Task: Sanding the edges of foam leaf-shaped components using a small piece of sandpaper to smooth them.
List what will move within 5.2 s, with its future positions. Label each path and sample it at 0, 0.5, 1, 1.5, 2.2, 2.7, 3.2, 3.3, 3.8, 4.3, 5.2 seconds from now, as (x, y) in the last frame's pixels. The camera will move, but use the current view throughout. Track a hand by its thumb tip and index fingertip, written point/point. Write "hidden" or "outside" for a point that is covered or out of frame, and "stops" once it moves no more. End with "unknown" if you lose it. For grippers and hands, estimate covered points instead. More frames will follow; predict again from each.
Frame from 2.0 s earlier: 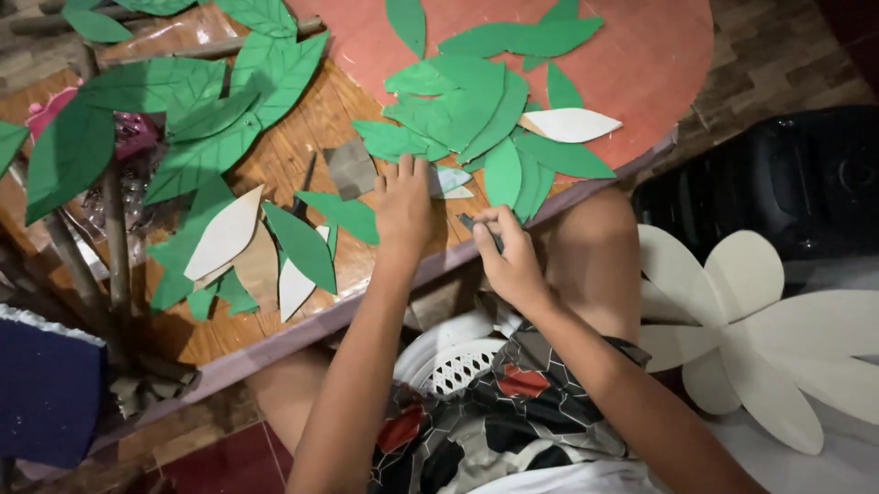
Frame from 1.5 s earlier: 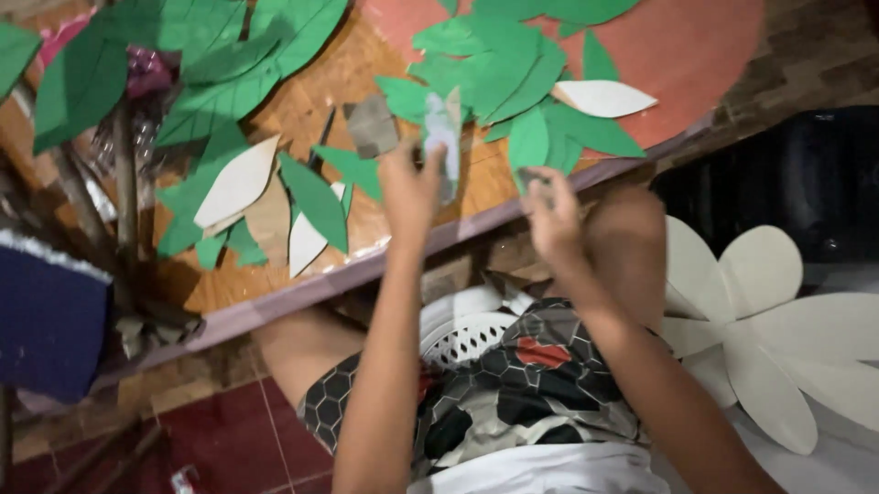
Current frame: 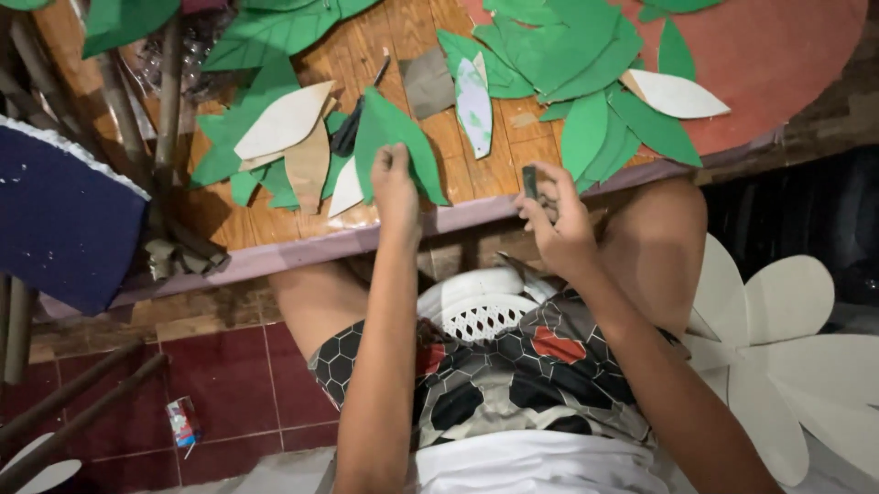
small dark folded sandpaper: (530, 184) (546, 175) (533, 191) (474, 236) (484, 213) (489, 215) (484, 230) (488, 210) (490, 231) (500, 217) (519, 187)
green foam leaf with tan back: (411, 154) (378, 147) (479, 180) (487, 179) (484, 206) (492, 197) (492, 213) (493, 197) (490, 200) (501, 201) (509, 213)
green foam leaf: (374, 141) (339, 133) stops
left hand: (399, 145)/(406, 156) (366, 137)/(370, 148) (464, 184)/(465, 182) (472, 184)/(489, 201) (479, 192)/(489, 219) (480, 183)/(493, 215) (474, 190)/(484, 215) (476, 189)/(486, 214) (484, 189)/(500, 203) (494, 186)/(503, 200) (502, 194)/(513, 218)
right hand: (527, 200)/(533, 164) (541, 192)/(550, 157) (519, 205)/(527, 198) (475, 242)/(496, 244) (494, 215)/(511, 228) (503, 219)/(513, 232) (499, 249)/(493, 237) (496, 217)/(506, 218) (510, 227)/(510, 237) (520, 223)/(522, 232) (527, 187)/(530, 201)

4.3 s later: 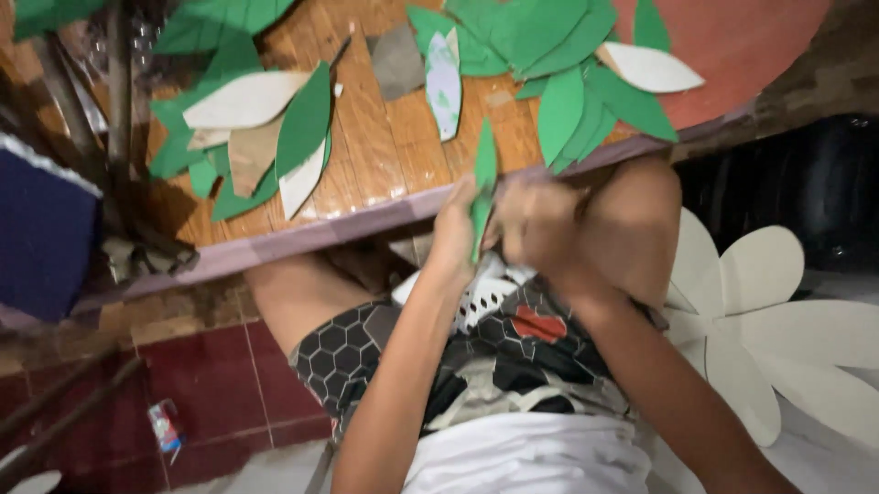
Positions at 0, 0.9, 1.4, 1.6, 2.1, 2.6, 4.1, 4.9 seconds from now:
small dark folded sandpaper: (478, 203) (497, 172) (481, 222) (532, 157) (560, 163) (558, 163) (527, 172) (649, 137)
green foam leaf with tan back: (482, 189) (488, 203) (490, 187) (501, 212) (487, 201) (475, 209) (477, 231) (420, 207)
left hand: (471, 171)/(481, 186) (480, 179)/(492, 204) (479, 180)/(493, 187) (492, 186)/(501, 214) (476, 177)/(500, 187) (476, 174)/(486, 180) (484, 182)/(496, 202) (395, 164)/(416, 173)
right hand: (500, 209)/(502, 219) (506, 172)/(509, 187) (488, 223)/(501, 236) (532, 159)/(529, 157) (567, 164)/(563, 167) (566, 163)/(559, 166) (510, 175)/(524, 160) (629, 138)/(666, 125)

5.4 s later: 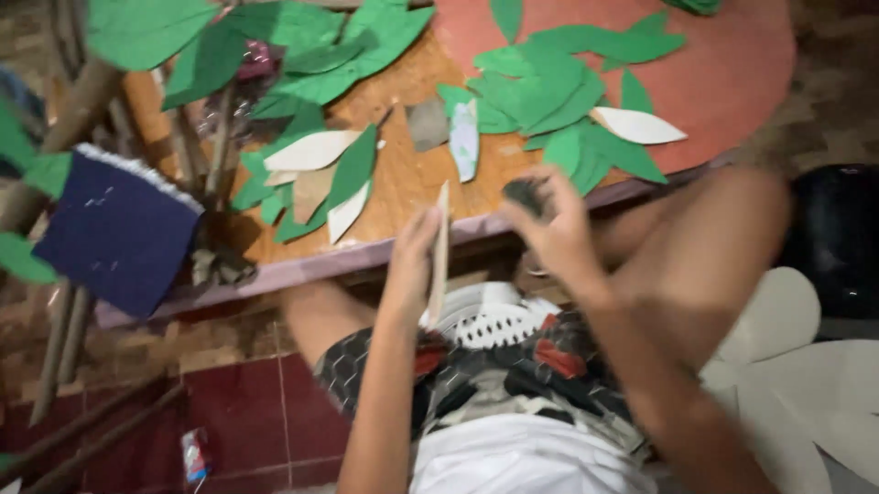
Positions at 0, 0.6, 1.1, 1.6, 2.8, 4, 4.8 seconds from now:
small dark folded sandpaper: (523, 196) (495, 207) (516, 159) (465, 157) (447, 169) (448, 173) (441, 204)
green foam leaf with tan back: (439, 254) (453, 251) (468, 215) (441, 217) (435, 236) (444, 227) (439, 227)
left hand: (435, 216)/(440, 210) (452, 192)/(458, 212) (477, 157)/(479, 178) (444, 156)/(455, 166) (433, 186)/(451, 196) (443, 179)/(455, 198) (435, 184)/(440, 203)
right hand: (499, 206)/(517, 180) (486, 213)/(486, 192) (501, 172)/(511, 148) (460, 171)/(468, 148) (453, 181)/(458, 179) (460, 175)/(477, 190) (448, 205)/(462, 217)

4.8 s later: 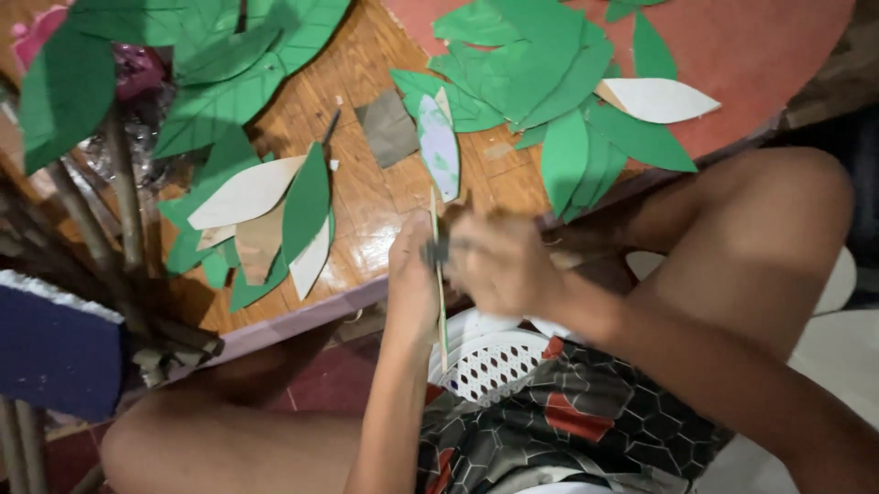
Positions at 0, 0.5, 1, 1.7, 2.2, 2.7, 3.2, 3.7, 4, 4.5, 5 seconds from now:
small dark folded sandpaper: (437, 252) (441, 226) (449, 302) (443, 310) (429, 240) (429, 301) (425, 294) (423, 344) (428, 294) (533, 133) (571, 101)
green foam leaf with tan back: (439, 279) (445, 293) (438, 276) (441, 279) (437, 271) (424, 263) (424, 269) (400, 258) (413, 252) (270, 182) (312, 219)
green foam leaf: (305, 202) (305, 202) (305, 202) (305, 202) (305, 202) (305, 202) (305, 202) (305, 202) (305, 202) (305, 202) (412, 149)
left hand: (422, 217)/(434, 243) (427, 215)/(444, 237) (414, 212)/(435, 235) (415, 213)/(432, 235) (401, 204)/(420, 228) (396, 210)/(416, 229) (393, 212)/(411, 235) (366, 205)/(380, 231) (366, 208)/(392, 226) (259, 144)/(188, 146) (421, 187)/(400, 164)
right hand: (448, 257)/(468, 264) (460, 234)/(460, 234) (456, 306)/(462, 304) (447, 294)/(456, 299) (431, 255)/(435, 242) (441, 304)/(445, 301) (430, 299)/(442, 293) (429, 363)/(445, 338) (436, 298)/(457, 289) (526, 133)/(529, 129) (586, 74)/(584, 88)

